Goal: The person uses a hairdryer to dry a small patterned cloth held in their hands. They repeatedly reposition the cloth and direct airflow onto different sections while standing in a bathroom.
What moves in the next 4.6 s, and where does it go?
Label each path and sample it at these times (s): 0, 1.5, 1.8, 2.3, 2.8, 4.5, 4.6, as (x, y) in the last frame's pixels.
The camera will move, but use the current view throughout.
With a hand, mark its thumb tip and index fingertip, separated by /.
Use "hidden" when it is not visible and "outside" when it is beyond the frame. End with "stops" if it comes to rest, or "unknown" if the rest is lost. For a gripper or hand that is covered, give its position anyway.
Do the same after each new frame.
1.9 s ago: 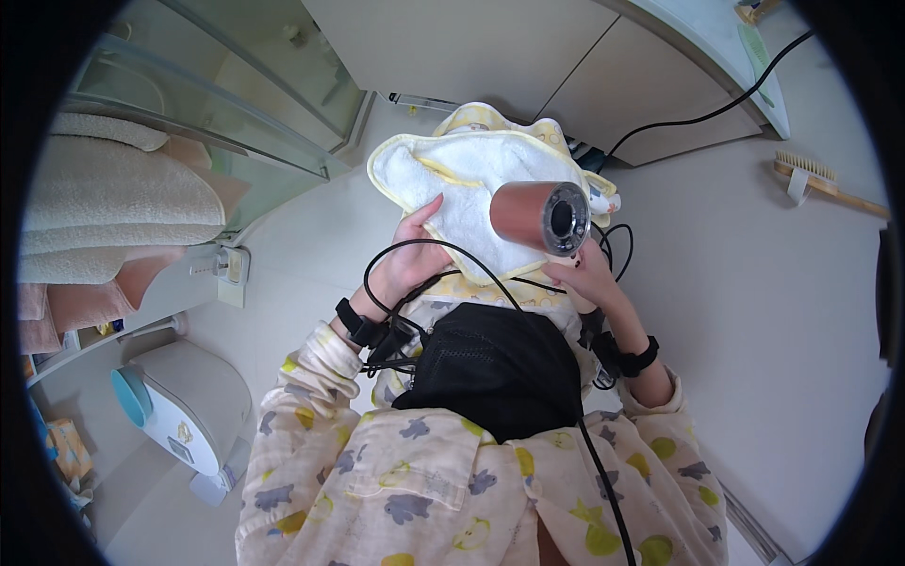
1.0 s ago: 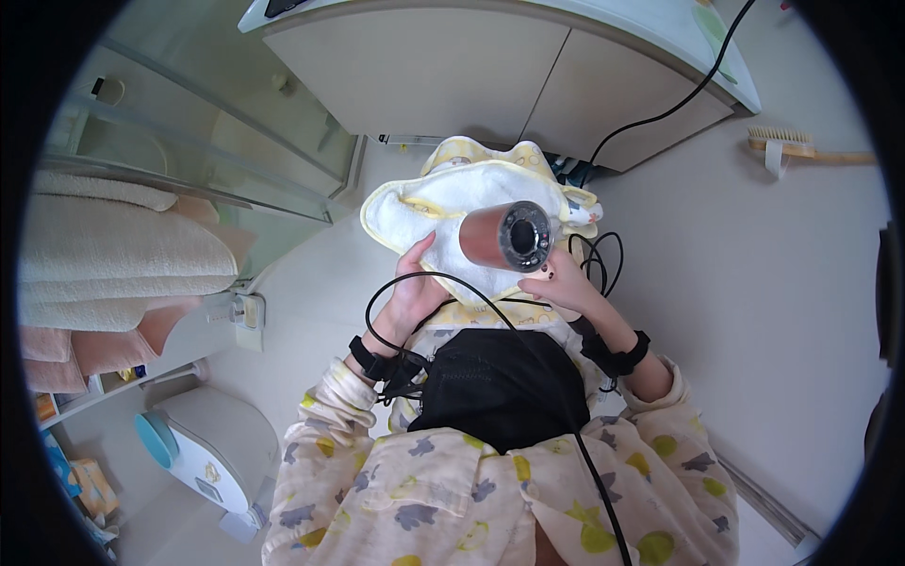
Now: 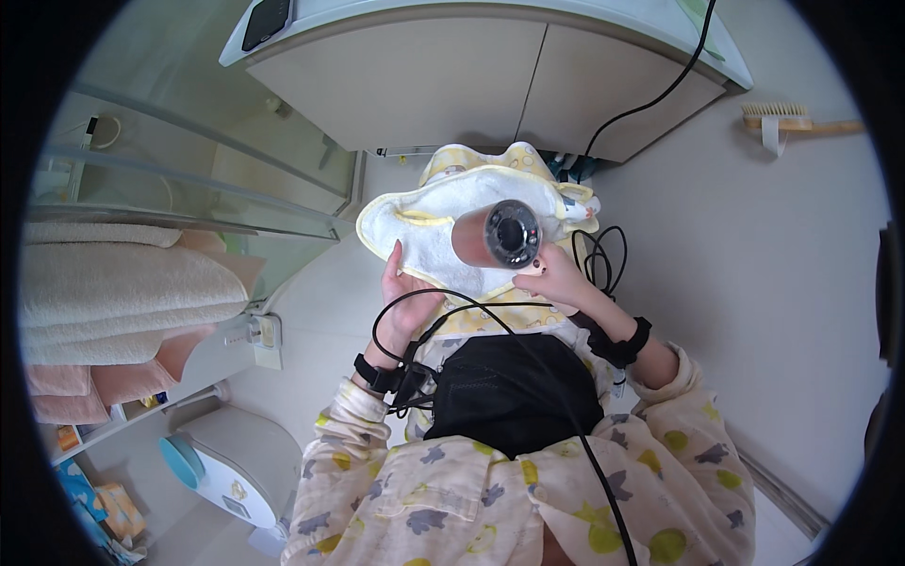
rose-gold hairdryer: (498, 236) (512, 224) (505, 230) (509, 228) (515, 235) stops
white patterned cloth with yellow trim: (445, 226) hidden (453, 224) (455, 224) (459, 224) (473, 211) (473, 211)

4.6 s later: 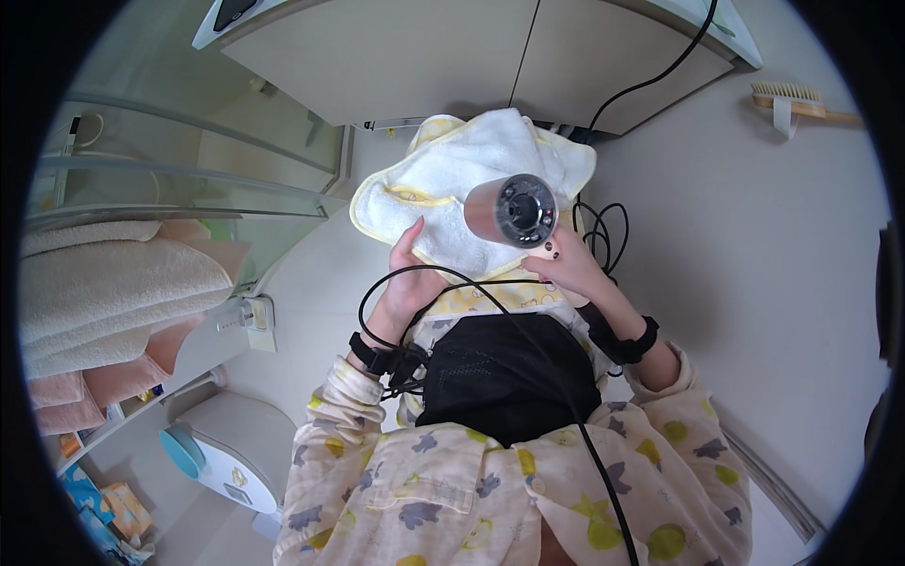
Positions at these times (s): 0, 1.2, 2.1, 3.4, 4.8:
rose-gold hairdryer: (511, 212) (517, 229) (537, 250) (533, 237) (516, 226)
left hand: (419, 218)/(460, 210) (431, 223)/(464, 210) (392, 226)/(454, 204) (446, 222)/(471, 220) (465, 249)/(469, 234)
right hand: (526, 261)/(524, 239) (536, 279)/(531, 263) (549, 288)/(546, 263) (548, 284)/(543, 264) (535, 271)/(530, 250)

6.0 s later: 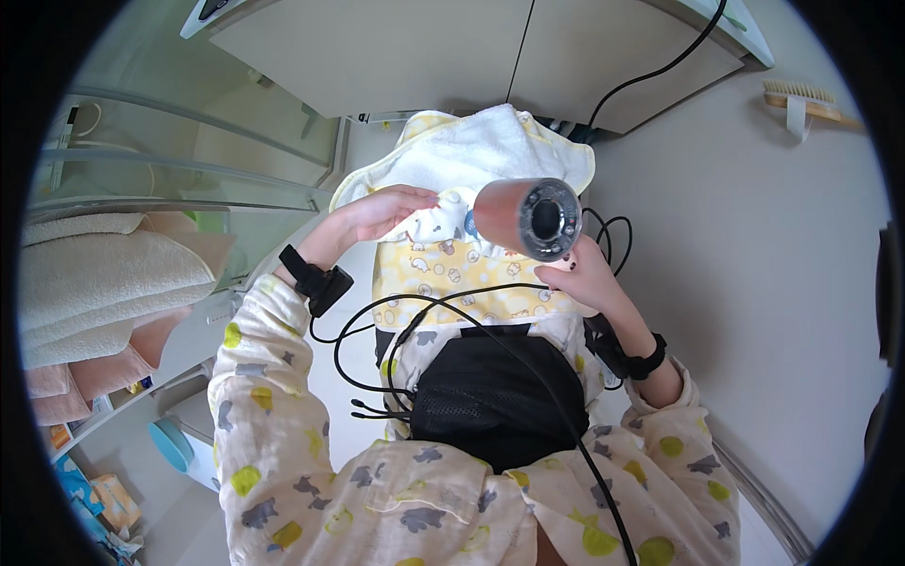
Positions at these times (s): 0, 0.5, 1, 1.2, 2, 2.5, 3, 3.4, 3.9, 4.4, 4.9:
rose-gold hairdryer: (526, 218) (496, 224) (488, 227) (490, 229) (494, 260) (535, 264) (476, 252) (469, 249) (520, 279) (606, 255) (592, 248)
white patterned cloth with yellow trim: (464, 167) (464, 168) (462, 170) (461, 171) (465, 177) (466, 192) (465, 185) (465, 184) (466, 188) (474, 182) (467, 196)
left hand: (432, 199)/(447, 204) (415, 182)/(444, 202) (422, 179)/(449, 206) (425, 180)/(450, 209) (444, 219)/(454, 218) (406, 238)/(431, 241) (395, 208)/(431, 220) (397, 202)/(436, 214) (442, 257)/(463, 226) (495, 203)/(493, 211) (406, 211)/(403, 214)
right hand: (541, 271)/(538, 245) (517, 270)/(517, 244) (512, 274)/(509, 248) (515, 273)/(514, 249) (510, 298)/(517, 265) (536, 307)/(550, 278) (497, 294)/(499, 261) (489, 292)/(496, 263) (528, 321)/(541, 291) (597, 306)/(611, 259) (586, 299)/(596, 261)

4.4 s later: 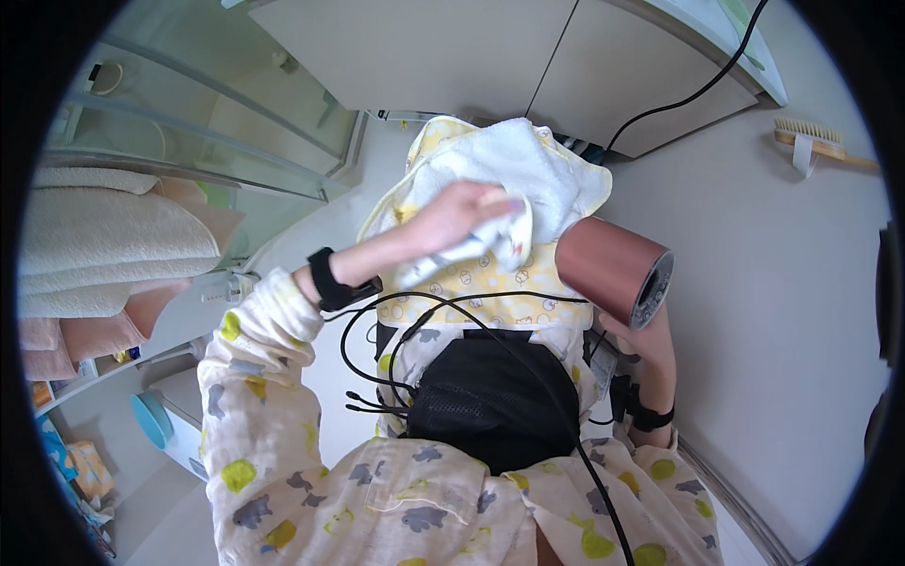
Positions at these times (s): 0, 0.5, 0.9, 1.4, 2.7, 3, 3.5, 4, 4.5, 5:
rose-gold hairdryer: (612, 270) (600, 262) (510, 244) (457, 239) (428, 244) (438, 237) (441, 241) (489, 206) (495, 218) (538, 213)
white patterned cloth with yellow trim: (495, 187) (484, 200) (484, 189) (485, 188) (490, 195) (494, 193) (495, 193) (479, 183) (480, 181) (472, 194)
left hand: (513, 209)/(509, 217) (423, 207)/(419, 211) (399, 174)/(440, 214) (359, 206)/(408, 211) (381, 208)/(422, 212) (384, 210)/(425, 214) (383, 211)/(420, 215) (390, 184)/(432, 192) (392, 176)/(432, 196) (421, 226)/(442, 213)
right hand: (599, 318)/(616, 274) (590, 310)/(602, 275) (512, 288)/(523, 263) (472, 286)/(478, 251) (450, 289)/(451, 257) (457, 290)/(455, 255) (462, 286)/(466, 251) (502, 263)/(506, 238) (513, 270)/(513, 247) (537, 271)/(537, 247)

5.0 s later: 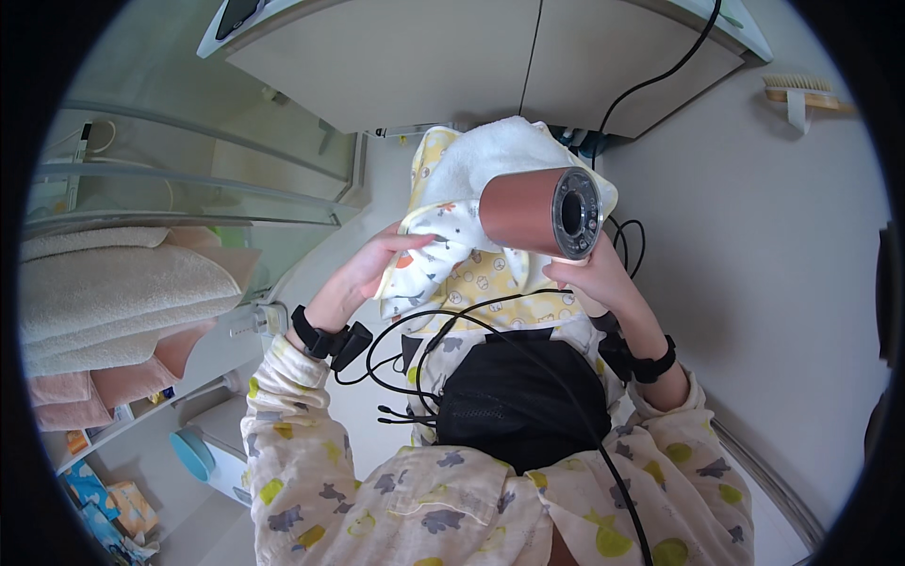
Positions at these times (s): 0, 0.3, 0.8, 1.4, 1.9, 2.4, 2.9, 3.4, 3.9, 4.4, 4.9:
rose-gold hairdryer: (540, 212) (524, 236) (494, 238) (501, 241) (568, 211) (629, 208) (731, 240) (727, 241) (701, 229) (583, 214) (524, 248)
white patterned cloth with yellow trim: (474, 202) (477, 193) (482, 191) (485, 191) (478, 210) (512, 227) (662, 259) hidden (500, 238) (478, 235) (462, 221)
left hand: (428, 241)/(448, 225) (422, 225)/(450, 231) (419, 224)/(446, 234) (428, 210)/(427, 215) (442, 210)/(437, 205) (498, 187)/(502, 200) unknown
right hand: (547, 270)/(544, 246) (533, 285)/(535, 259) (513, 286)/(513, 258) (519, 287)/(520, 262) (565, 263)/(568, 244) (610, 263)/(618, 236) (691, 280)/(700, 261) (685, 289)/(693, 265) (663, 281)/(672, 261) (575, 279)/(574, 247) (535, 295)/(536, 264)

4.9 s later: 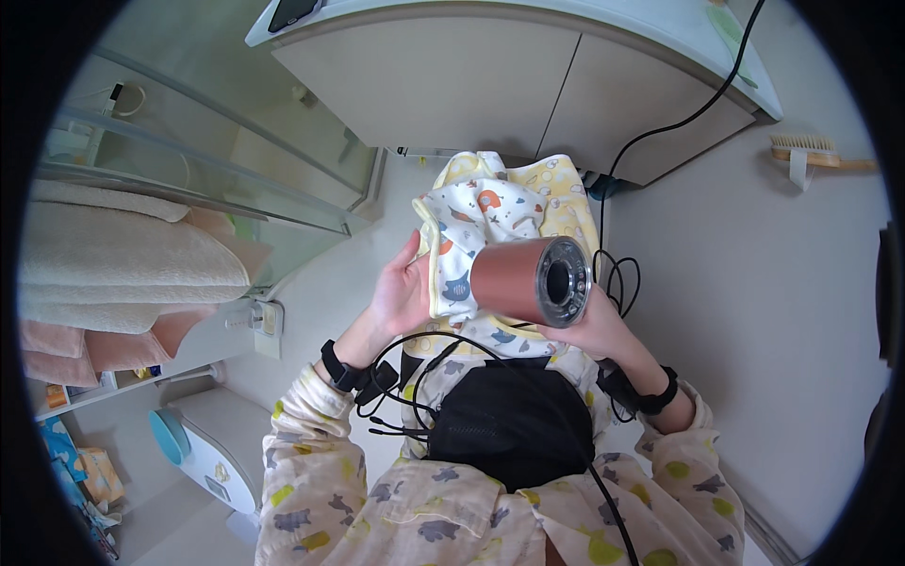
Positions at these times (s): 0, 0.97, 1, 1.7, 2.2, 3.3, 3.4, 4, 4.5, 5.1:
rose-gold hairdryer: (530, 280) (514, 285) (515, 284) (519, 283) (531, 280) (504, 282) (499, 281) (498, 274) (528, 287) (550, 274)
left hand: (417, 234)/(469, 240) (450, 291)/(463, 268) (448, 291)/(461, 272) (449, 276)/(457, 268) (450, 281)/(449, 281) (419, 233)/(462, 253) (419, 234)/(460, 249) (422, 236)/(455, 248) (438, 294)/(437, 284) (418, 285)/(447, 264)
right hand: (535, 325)/(539, 296) (522, 329)/(530, 301) (522, 329)/(531, 300) (523, 327)/(532, 296) (532, 325)/(540, 297) (517, 330)/(514, 299) (513, 328)/(509, 294) (508, 320)/(508, 291) (535, 329)/(537, 301) (553, 321)/(558, 294)

